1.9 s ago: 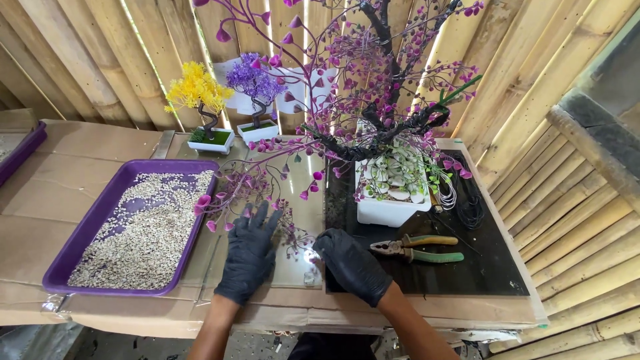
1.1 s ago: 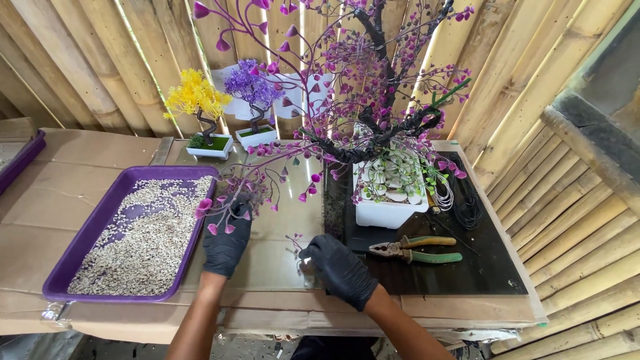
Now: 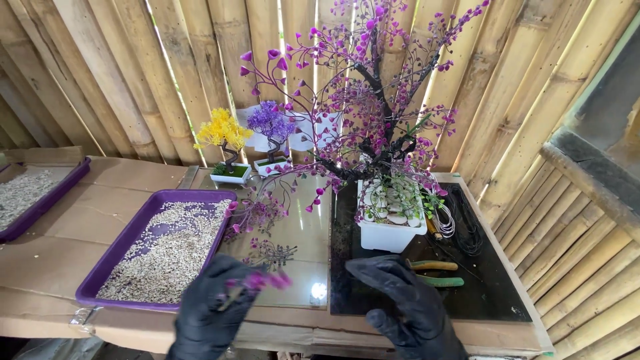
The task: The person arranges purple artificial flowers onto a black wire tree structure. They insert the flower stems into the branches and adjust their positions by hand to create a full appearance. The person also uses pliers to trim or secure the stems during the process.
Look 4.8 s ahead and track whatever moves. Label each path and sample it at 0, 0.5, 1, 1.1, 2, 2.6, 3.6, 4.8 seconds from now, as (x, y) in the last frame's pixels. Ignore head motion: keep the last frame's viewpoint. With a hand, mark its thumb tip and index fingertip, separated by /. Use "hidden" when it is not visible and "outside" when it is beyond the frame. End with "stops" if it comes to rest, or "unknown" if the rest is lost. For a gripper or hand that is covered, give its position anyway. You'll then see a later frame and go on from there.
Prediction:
purple flower sprig: (256, 283) (173, 112) (221, 130) (222, 129) (221, 133) (222, 136) (227, 141) (208, 140)
left hand: (265, 290)/(255, 272) (244, 145)/(232, 139) (284, 140)/(290, 141) (291, 141)/(296, 142) (296, 152)/(298, 147) (302, 162)/(301, 154) (311, 172)/(306, 158) (268, 283)/(264, 260)
right hand: (366, 311)/(353, 269) (338, 185)/(342, 160) (317, 159)/(319, 142) (323, 156)/(326, 143) (319, 161)/(327, 143) (321, 164)/(330, 148) (323, 163)/(327, 157) (284, 274)/(277, 267)

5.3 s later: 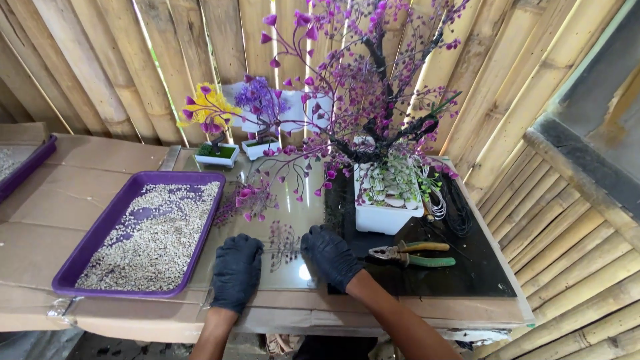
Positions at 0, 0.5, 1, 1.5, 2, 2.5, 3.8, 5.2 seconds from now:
purple flower sprig: (283, 246) (283, 246) (283, 246) (290, 238) (286, 233) (352, 249) (494, 175) (509, 146)
left hand: (258, 252)/(259, 251) (261, 249)/(262, 251) (251, 245)/(250, 250) (284, 252)/(290, 246) (259, 239)/(260, 231) (310, 252)/(315, 251) (364, 197)/(364, 199) (386, 162)/(387, 140)
right hand: (310, 245)/(305, 248) (296, 238)/(290, 238) (301, 218)/(300, 218) (289, 235)/(290, 221) (313, 246)/(301, 223) (351, 251)/(343, 231) (412, 170)/(421, 157) (415, 143)/(422, 134)

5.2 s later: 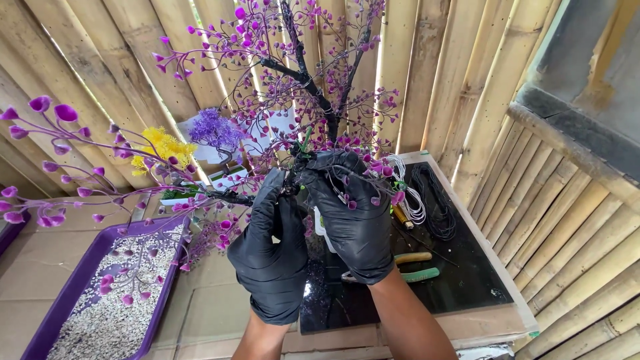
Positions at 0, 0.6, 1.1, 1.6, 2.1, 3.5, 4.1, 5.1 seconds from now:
purple flower sprig: (365, 186) (368, 179) (363, 184) (364, 176) (360, 173) (355, 189) (359, 184) (354, 181)
right hand: (312, 175)/(315, 165) (311, 174)/(312, 164) (306, 184)/(306, 169) (306, 181)/(304, 170) (306, 181)/(306, 166) (298, 192)/(302, 172) (301, 193)/(301, 173) (297, 190)/(297, 173)

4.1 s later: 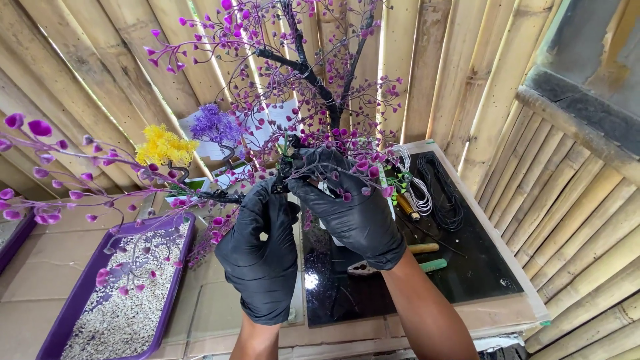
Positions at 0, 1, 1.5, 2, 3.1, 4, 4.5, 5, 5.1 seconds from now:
purple flower sprig: hidden hidden (253, 270) (253, 270) (263, 304) (235, 180) (244, 160) (256, 172) (251, 161)
left hand: (281, 202)/(271, 183) (283, 203)/(268, 182) (240, 278)/(232, 278) (259, 319)/(260, 298) (276, 310)/(277, 300) (247, 189)/(242, 194) (251, 177)/(249, 184) (252, 178)/(250, 177) (251, 182)/(253, 180)
right hand: (299, 189)/(298, 168) (294, 186)/(294, 169) (314, 269)/(314, 244) (267, 326)/(270, 317) (286, 304)/(274, 294) (286, 202)/(297, 177) (285, 189)/(292, 173) (273, 186)/(285, 169) (273, 188)/(284, 171)

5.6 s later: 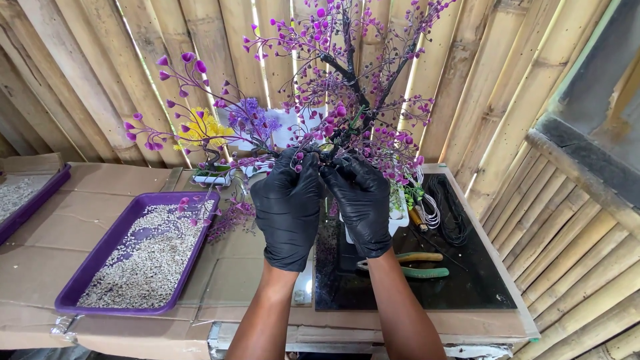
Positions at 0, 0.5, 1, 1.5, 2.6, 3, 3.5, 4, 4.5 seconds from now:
purple flower sprig: (318, 134) (314, 133) (338, 131) (334, 128) (325, 154) (333, 191) (324, 160) (331, 164) (317, 197)
left hand: (308, 156)/(309, 153) (306, 158)/(307, 156) (308, 162)/(307, 152) (312, 159)/(317, 162) (312, 164)/(301, 154) (325, 160)/(314, 148) (316, 155)/(312, 159) (317, 157)/(314, 154) (323, 164)/(315, 153)

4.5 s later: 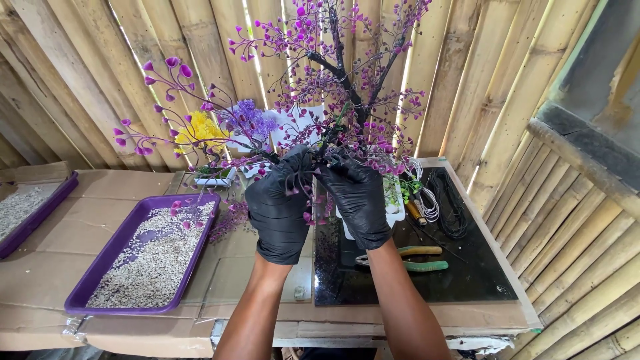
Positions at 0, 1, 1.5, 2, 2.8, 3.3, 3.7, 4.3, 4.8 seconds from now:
purple flower sprig: (305, 192) (285, 204) stops
bunch of purple flower sprigs: (231, 220) (231, 220) (231, 220) (232, 223) (303, 230) (302, 244) (306, 247) (301, 272) (291, 318)
purple flower sprig: hidden hidden hidden hidden hidden hidden hidden (404, 215) (373, 164)
left hand: (309, 159)/(302, 149) (284, 254)/(256, 227) (241, 286)/(239, 271) (236, 267)/(233, 251) (262, 244)/(259, 219) (298, 242)/(299, 231) (297, 241)/(290, 241) (309, 263)/(301, 241) (323, 218)/(318, 222)
right hand: (313, 167)/(321, 152) (335, 209)/(344, 180) (260, 288)/(255, 273) (250, 228)/(246, 228) (324, 227)/(324, 212) (314, 232)/(311, 217) (319, 251)/(318, 236) (367, 242)/(374, 227) (343, 209)/(343, 193)

